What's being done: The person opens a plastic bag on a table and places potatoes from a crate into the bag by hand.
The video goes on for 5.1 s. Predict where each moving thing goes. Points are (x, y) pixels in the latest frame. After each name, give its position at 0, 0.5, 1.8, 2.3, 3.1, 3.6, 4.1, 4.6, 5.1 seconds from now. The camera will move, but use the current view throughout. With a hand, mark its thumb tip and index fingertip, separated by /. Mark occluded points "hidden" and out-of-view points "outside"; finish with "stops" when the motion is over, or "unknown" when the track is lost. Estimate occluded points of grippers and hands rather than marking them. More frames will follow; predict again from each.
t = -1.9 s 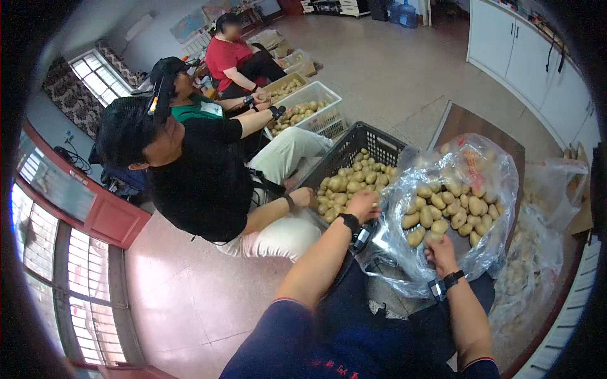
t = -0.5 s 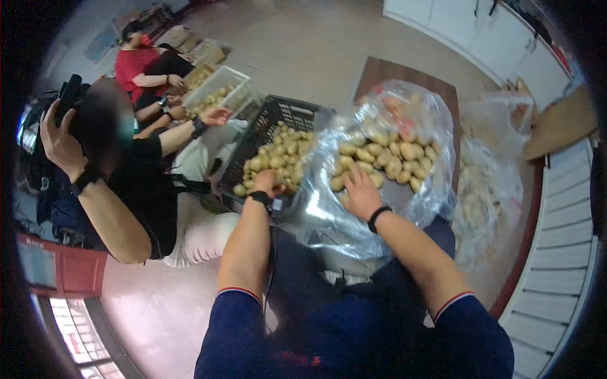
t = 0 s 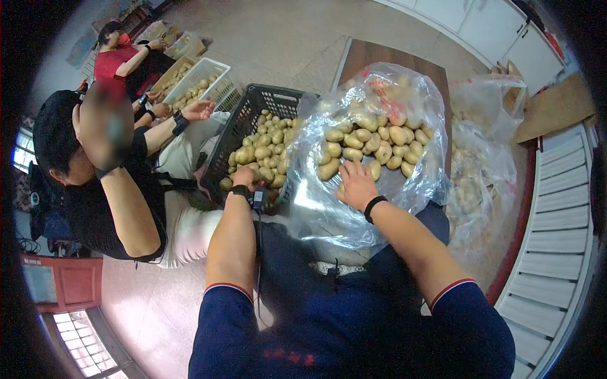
yellow potato: (341, 190) (355, 189) (350, 183) (316, 176) hidden hidden hidden hidden hidden
yellow potato: hidden hidden (350, 203) (350, 203) (353, 192) (354, 192) (355, 192) (356, 191) (344, 186)
left hand: (260, 184)/(251, 174) (259, 180)/(254, 170) (305, 156)/(306, 161) (315, 154)/(321, 160) (277, 160)/(278, 162) (270, 170)/(269, 167) (285, 157)/(283, 156) (316, 162)/(314, 161) (336, 167)/(339, 174)
right hand: (341, 190)/(343, 167) (354, 195)/(359, 177) (348, 188)/(349, 174) (321, 190)/(323, 170) (363, 191)/(360, 174) (362, 191)/(358, 179) (362, 196)/(358, 182) (358, 194)/(358, 178) (331, 183)/(334, 179)

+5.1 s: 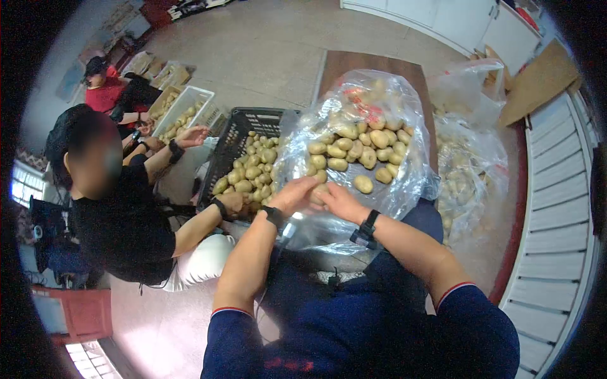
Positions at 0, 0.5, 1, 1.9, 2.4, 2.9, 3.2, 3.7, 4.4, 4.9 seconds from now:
yellow potato: (320, 193) (287, 176) (264, 181) hidden hidden hidden hidden hidden hidden hidden
yellow potato: (363, 184) hidden hidden (348, 193) (329, 197) (305, 200) (300, 186) (265, 178) hidden hidden
yellow potato: (383, 175) (383, 175) (383, 175) (383, 175) (383, 175) (383, 175) hidden hidden hidden (355, 185)
left hand: (318, 177)/(323, 184) (290, 162)/(296, 163) (265, 172)/(267, 169) (265, 181)/(264, 189) (295, 169)/(296, 172) (313, 176)/(318, 186) (297, 167)/(303, 171) (262, 166)/(268, 166) (259, 185)/(256, 184) (256, 188)/(256, 184)
right hand: (316, 193)/(319, 190) (348, 186)/(350, 172) (356, 194)/(355, 180) (349, 190)/(350, 182) (334, 191)/(328, 188) (318, 187)/(319, 197) (350, 170)/(355, 164) (378, 158)/(390, 144) (371, 175)/(379, 164) (353, 197)/(358, 175)

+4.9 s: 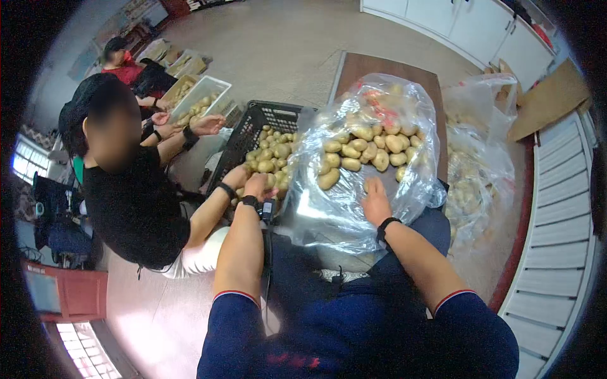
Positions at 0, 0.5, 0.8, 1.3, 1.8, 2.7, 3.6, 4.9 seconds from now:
yellow potato: (367, 186) (369, 187) (370, 191) (368, 183) (306, 175) (285, 172) hidden hidden
yellow potato: hidden hidden hidden hidden (366, 194) (366, 194) (366, 194) (329, 183)
left hand: (269, 181)/(269, 177) (263, 193)/(262, 181) (275, 166)/(277, 167) (305, 167)/(307, 171) (306, 163)/(309, 167) (282, 160)/(286, 161) (250, 174)/(251, 172) (320, 169)/(323, 174)
right hand: (365, 198)/(371, 176) (370, 199)/(378, 183) (374, 190)/(380, 184) (364, 186)/(370, 172) (317, 206)/(301, 202) outside (342, 216)/(340, 202) (331, 177)/(334, 177)

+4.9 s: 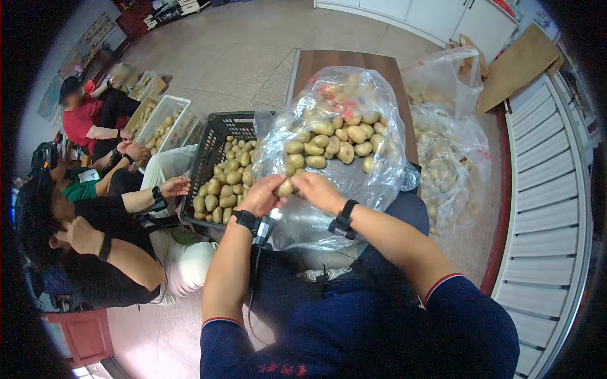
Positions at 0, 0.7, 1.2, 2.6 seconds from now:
yellow potato: (368, 164) (361, 150) hidden (302, 196)
left hand: (282, 172)/(287, 177) (239, 177)/(241, 178) (231, 181)/(234, 180) (255, 173)/(259, 173)
right hand: (294, 179)/(298, 178) (360, 164)/(360, 157) (360, 172)/(364, 161) (306, 194)/(301, 192)

